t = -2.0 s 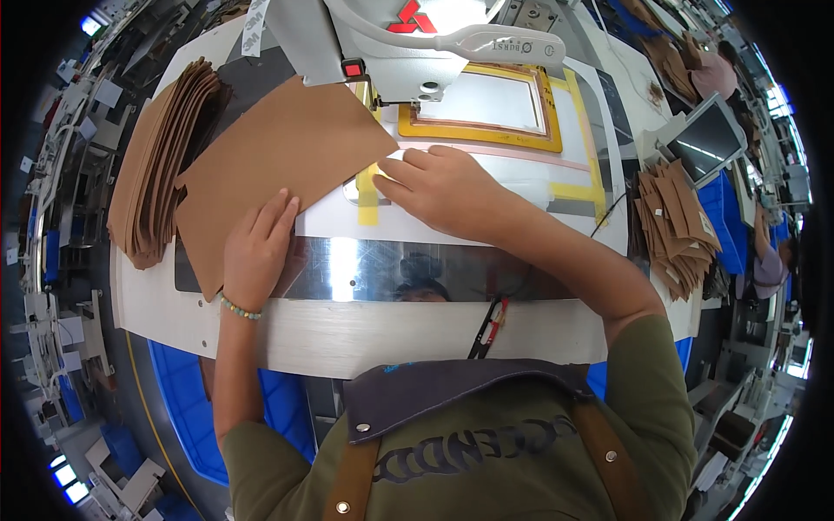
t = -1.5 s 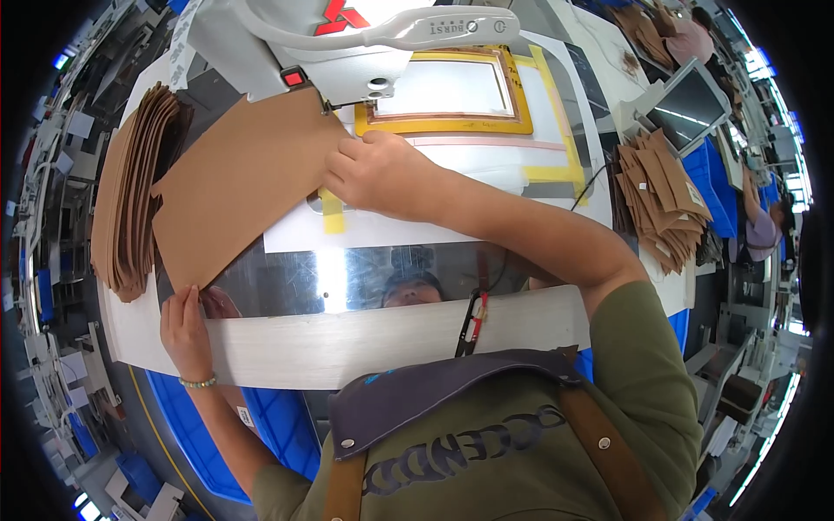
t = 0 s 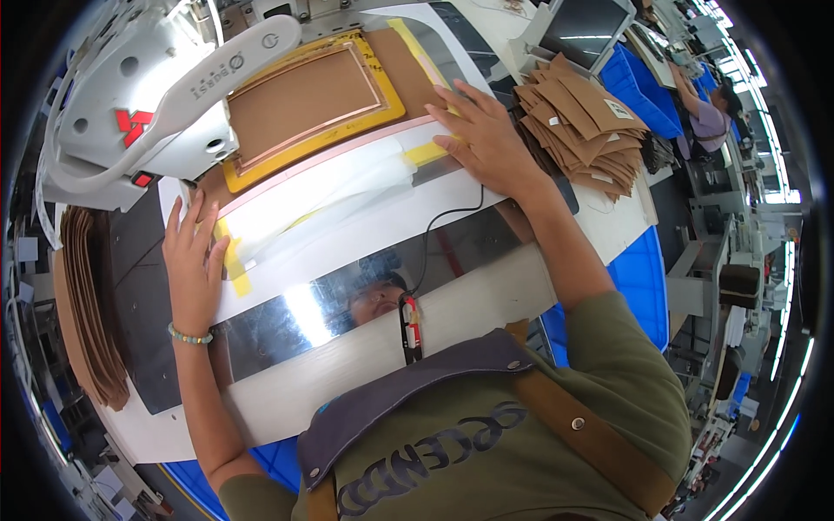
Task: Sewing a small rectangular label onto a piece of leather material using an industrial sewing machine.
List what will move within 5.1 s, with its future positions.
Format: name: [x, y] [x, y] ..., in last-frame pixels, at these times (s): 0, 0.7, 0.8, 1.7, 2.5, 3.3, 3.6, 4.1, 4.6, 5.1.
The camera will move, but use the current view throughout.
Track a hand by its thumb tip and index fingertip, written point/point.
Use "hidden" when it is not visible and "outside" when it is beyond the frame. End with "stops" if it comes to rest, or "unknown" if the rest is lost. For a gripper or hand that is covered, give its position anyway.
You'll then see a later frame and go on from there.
large brown leather panel: [313, 107] [292, 118] [291, 116] [313, 110] [309, 115] [316, 126] [323, 115] [317, 113] [312, 114] [312, 108]
small brown leather piece with white label: [597, 104] [597, 104] [597, 104] [597, 104] [602, 92] [285, 116] [289, 120] [297, 114] stops
left hand: [218, 238]/[214, 202] [224, 238]/[211, 202] [223, 235]/[209, 201] [210, 243]/[206, 206] [205, 250]/[200, 210] [221, 176]/[224, 161] [231, 167]/[245, 137] [224, 166]/[236, 137] [219, 173]/[222, 154] [214, 153]/[226, 126]
right hand: [436, 142]/[433, 109] [442, 142]/[430, 108] [442, 142]/[430, 109] [438, 140]/[435, 107] [618, 91]/[620, 95] [296, 101]/[293, 102] [284, 115]/[278, 113] [575, 123]/[591, 77] [545, 130]/[569, 87] [276, 143]/[252, 153]

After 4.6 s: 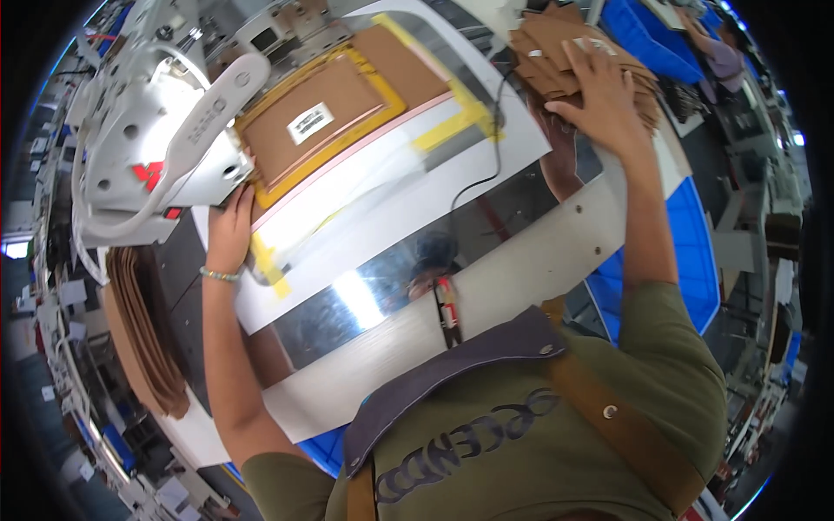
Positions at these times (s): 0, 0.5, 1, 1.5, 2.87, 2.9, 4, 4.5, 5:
large brown leather panel: [326, 120] [324, 114] [328, 118] [327, 117] [332, 119] [332, 120] [345, 178] [346, 171] [339, 172]
small brown leather piece with white label: [310, 122] [311, 117] [312, 121] [315, 120] [321, 121] [321, 122] [349, 168] stops
left hand: [249, 190]/[248, 173] [240, 173]/[245, 147] [249, 163]/[252, 142] [248, 159]/[254, 141] [250, 177]/[243, 154] [250, 176]/[243, 153] [260, 245]/[262, 224] [325, 216]/[317, 177] [331, 212]/[319, 173]
right hand: [556, 93]/[569, 43] [294, 155]/[274, 168] [295, 165]/[270, 184] [300, 158]/[274, 173] [299, 157]/[278, 165] [298, 155]/[277, 162] [371, 111]/[352, 103] [412, 130]/[379, 116] [414, 130]/[380, 112]

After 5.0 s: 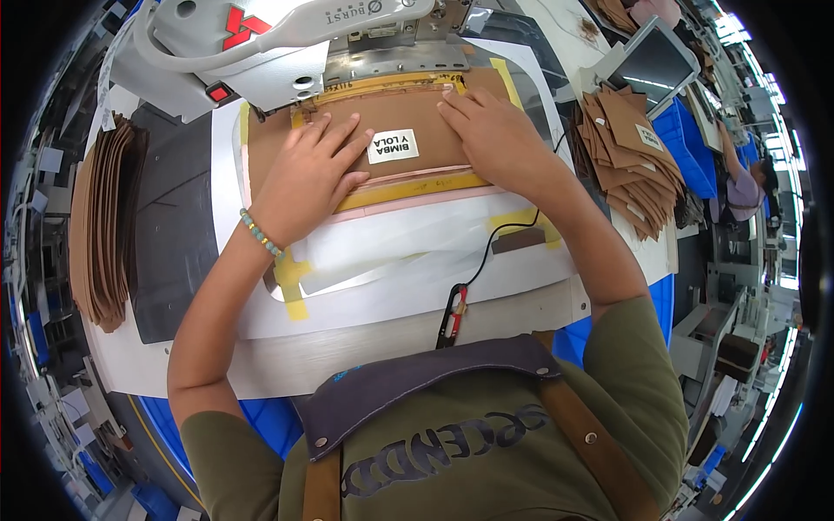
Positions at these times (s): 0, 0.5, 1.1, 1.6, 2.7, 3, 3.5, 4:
large brown leather panel: [384, 141] [376, 144] [335, 151] [305, 160] [277, 169] [277, 167] [275, 159] [277, 137]
small brown leather piece with white label: [387, 141] [376, 143] [338, 146] [307, 152] [279, 156] [278, 156] [277, 148] [276, 129]
left hand: [362, 175]/[367, 133] [356, 170]/[359, 131] [354, 165]/[353, 135] [337, 162]/[338, 132] [293, 224]/[306, 174] [305, 233]/[319, 177] [303, 217]/[319, 174] [302, 187]/[317, 143]
right hand: [469, 136]/[446, 105] [459, 136]/[434, 107] [415, 139]/[396, 116] [372, 140]/[365, 130] [356, 166]/[321, 150] [360, 180]/[326, 164] [358, 171]/[327, 160] [360, 166]/[328, 158]

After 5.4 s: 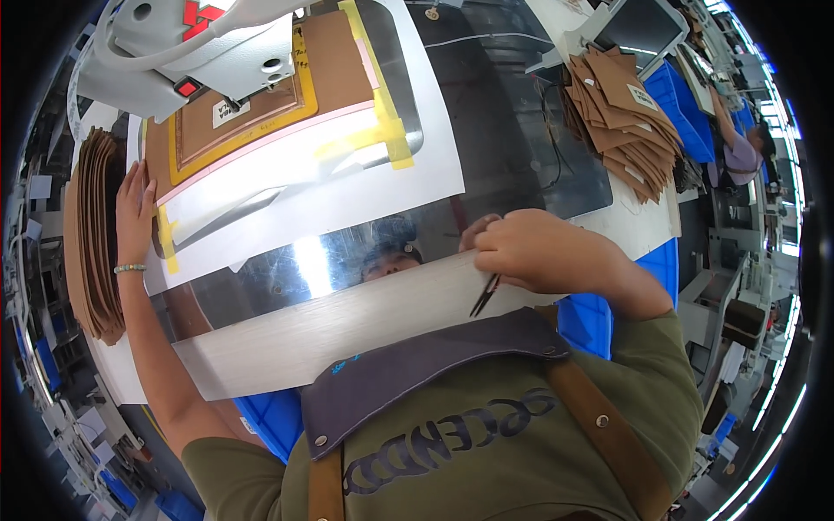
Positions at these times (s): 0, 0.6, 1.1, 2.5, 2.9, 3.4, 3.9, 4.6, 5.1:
large brown leather panel: [254, 107] [323, 73] [366, 63] [250, 427] [246, 424] hidden hidden hidden hidden
small brown leather piece with white label: [235, 109] [235, 109] [355, 64] [252, 421] [260, 431] hidden hidden hidden hidden
red and black thread snips: [489, 288] [588, 153] [588, 153] [588, 153] [588, 153] [588, 153] [588, 153] [588, 153] hidden
translucent white plastic strip: [254, 180] [254, 180] [254, 180] [364, 148] [375, 141] [375, 141] [396, 156] [369, 150] [350, 72]
left hand: [149, 184]/[141, 161] [201, 144]/[193, 128] [230, 117]/[228, 102] [264, 457]/[244, 457] [241, 451]/[234, 461] [211, 402]/[203, 411] [188, 408]/[187, 411] [322, 165]/[349, 154] [292, 145]/[285, 137]
right hand: [501, 278]/[495, 266] [463, 153]/[459, 132] [403, 193]/[395, 174] [419, 168]/[408, 152] [433, 150]/[417, 137] [506, 157]/[491, 133] [420, 175]/[417, 164] [421, 156]/[419, 147] [378, 72]/[376, 71]

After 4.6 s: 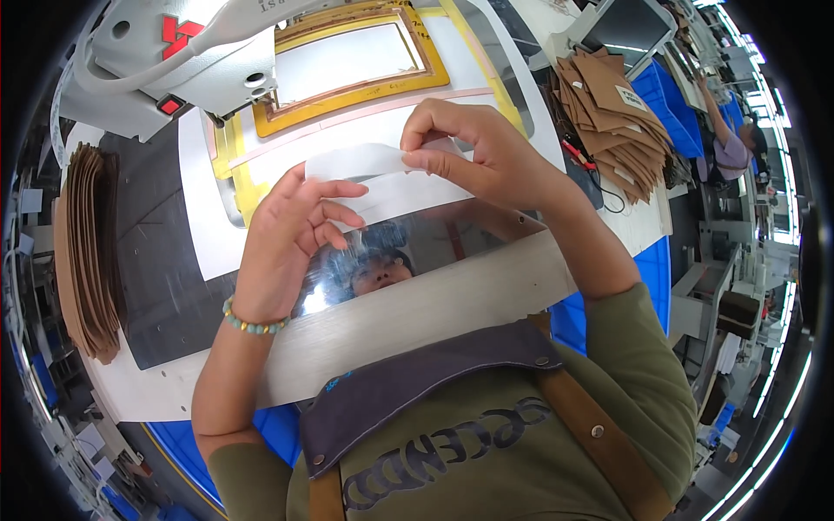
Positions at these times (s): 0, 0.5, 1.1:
translucent white plastic strip: [358, 162] [337, 82] [302, 90]
left hand: [312, 180]/[338, 167] [281, 159]/[274, 151] [298, 180]/[273, 135]
right hand: [412, 168]/[409, 159] [366, 82]/[364, 81] [327, 91]/[321, 92]

